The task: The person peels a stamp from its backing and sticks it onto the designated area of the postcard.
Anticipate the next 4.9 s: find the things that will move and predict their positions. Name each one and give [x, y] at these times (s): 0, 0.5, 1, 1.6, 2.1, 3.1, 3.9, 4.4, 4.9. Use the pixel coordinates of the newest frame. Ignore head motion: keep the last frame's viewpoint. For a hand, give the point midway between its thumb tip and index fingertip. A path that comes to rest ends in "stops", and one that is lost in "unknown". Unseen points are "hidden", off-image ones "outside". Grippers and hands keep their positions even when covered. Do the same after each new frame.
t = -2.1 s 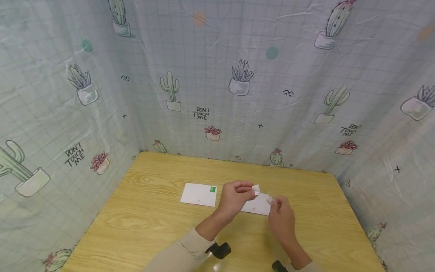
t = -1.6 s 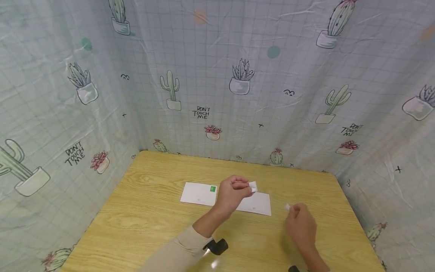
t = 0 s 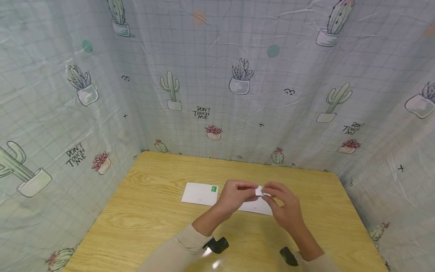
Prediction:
left hand: [257, 190] [261, 196] [260, 196] [259, 192] [255, 190] [248, 197] [245, 199] [242, 199] [241, 199]

